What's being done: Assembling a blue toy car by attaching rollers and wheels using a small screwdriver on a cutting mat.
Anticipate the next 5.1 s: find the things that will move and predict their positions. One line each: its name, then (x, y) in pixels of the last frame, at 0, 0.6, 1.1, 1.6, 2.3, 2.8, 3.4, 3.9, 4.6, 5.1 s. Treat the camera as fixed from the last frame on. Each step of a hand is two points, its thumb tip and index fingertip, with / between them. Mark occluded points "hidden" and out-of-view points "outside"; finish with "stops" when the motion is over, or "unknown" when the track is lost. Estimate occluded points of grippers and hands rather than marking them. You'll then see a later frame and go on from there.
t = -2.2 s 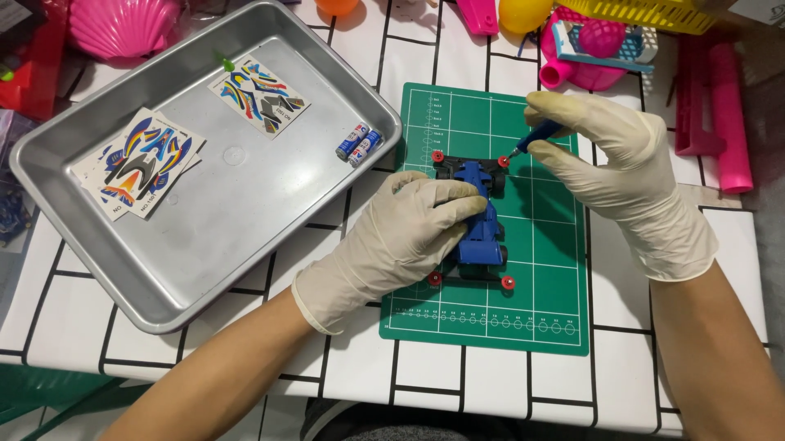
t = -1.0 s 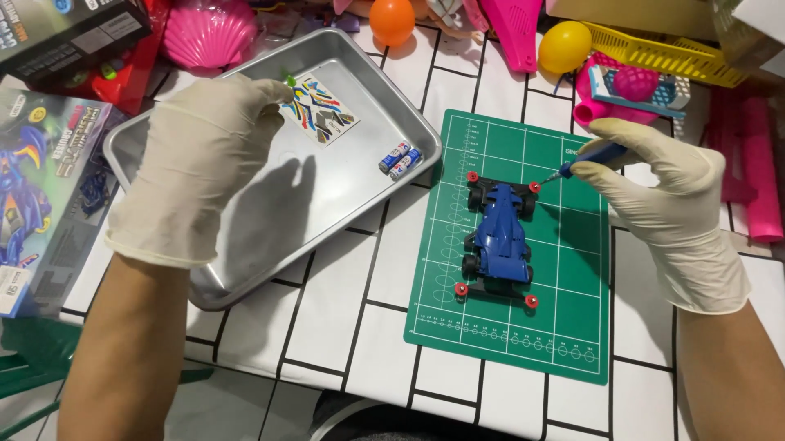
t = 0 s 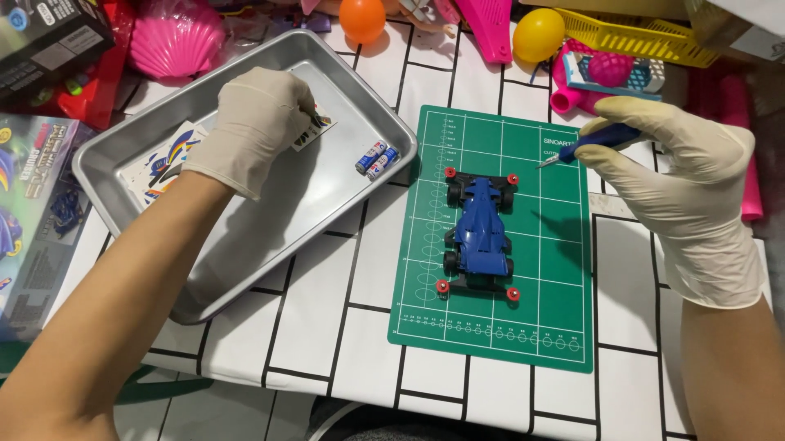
small blue screwdriver: (594, 143) (592, 160) (562, 182) (538, 196) (534, 199) (526, 206) (525, 210) (534, 208) (529, 209) (553, 179)
left hand: (297, 123)/(312, 115) (385, 145)/(410, 140) (458, 205)/(469, 166) (458, 203)/(464, 176) (459, 201)/(467, 176) (457, 201)/(462, 176) (464, 201)/(454, 181) (467, 202)/(453, 183) (463, 200)/(456, 186) (449, 194)/(449, 178)
right hand: (570, 145)/(607, 104) (567, 166)/(599, 121) (555, 189)/(582, 138) (531, 206)/(549, 170) (522, 207)/(546, 174) (509, 212)/(531, 188) (510, 217)/(535, 184) (521, 203)/(538, 184) (514, 207)/(526, 192) (544, 187)/(589, 140)

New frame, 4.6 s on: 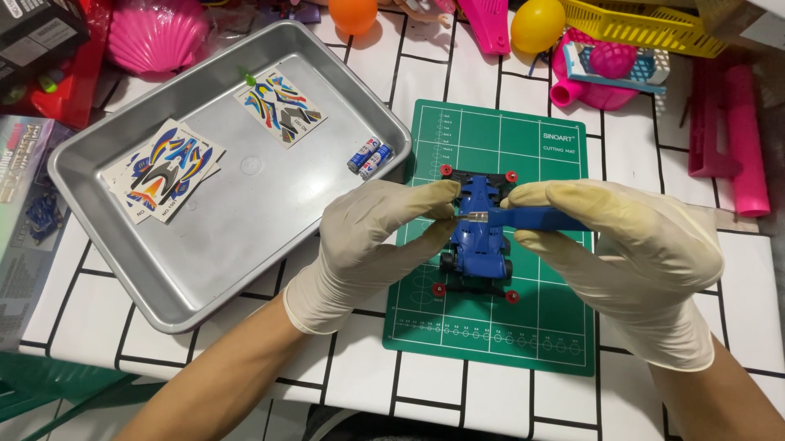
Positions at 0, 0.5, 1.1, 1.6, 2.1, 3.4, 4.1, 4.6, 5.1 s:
small blue screwdriver: (525, 218) (550, 185) (471, 131) (466, 135) (466, 137) (462, 144) (463, 140) stops
left hand: (456, 207)/(447, 195) (441, 199)/(441, 183) (459, 236)/(459, 202) (462, 243)/(466, 205) stops
right hand: (509, 216)/(522, 200) (541, 194)/(588, 144) (467, 140)/(464, 97) (464, 143)/(460, 102) (462, 148)/(461, 106) (456, 154)/(456, 124) (448, 156)/(457, 115) (465, 140)/(450, 103) (458, 144)/(457, 108)

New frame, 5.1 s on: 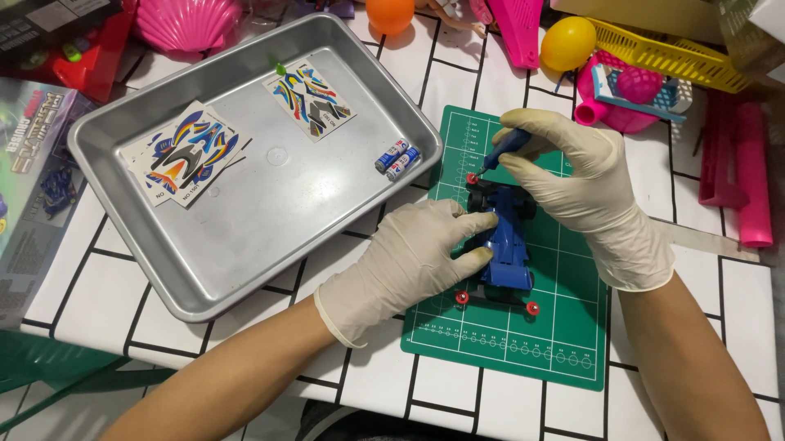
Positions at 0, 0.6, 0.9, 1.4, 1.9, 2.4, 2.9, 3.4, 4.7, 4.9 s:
small blue screwdriver: (505, 147) (504, 151) (502, 152) (502, 153) (501, 154) (505, 154) (512, 155) (522, 153) (680, 213) (676, 219)
right hand: (499, 154)/(505, 118) (510, 147)/(502, 117) (505, 149)/(497, 122) (498, 158)/(499, 127) (495, 155)/(499, 133) (496, 160)/(499, 135) (488, 171)/(504, 140) (496, 166)/(521, 138) (675, 208)/(696, 209) (678, 218)/(694, 221)

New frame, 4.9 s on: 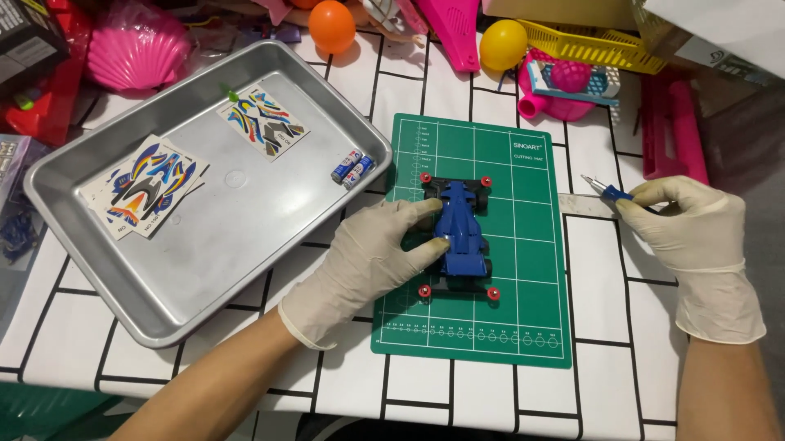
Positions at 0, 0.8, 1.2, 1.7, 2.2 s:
left hand: (446, 246)/(441, 203) (449, 245)/(441, 210) (448, 240)/(443, 205) (453, 237)/(445, 205) (457, 233)/(423, 188)
right hand: (622, 195)/(636, 196) (540, 228)/(540, 226) (495, 252)/(493, 237) (488, 252)/(492, 249) (492, 247)/(500, 249)

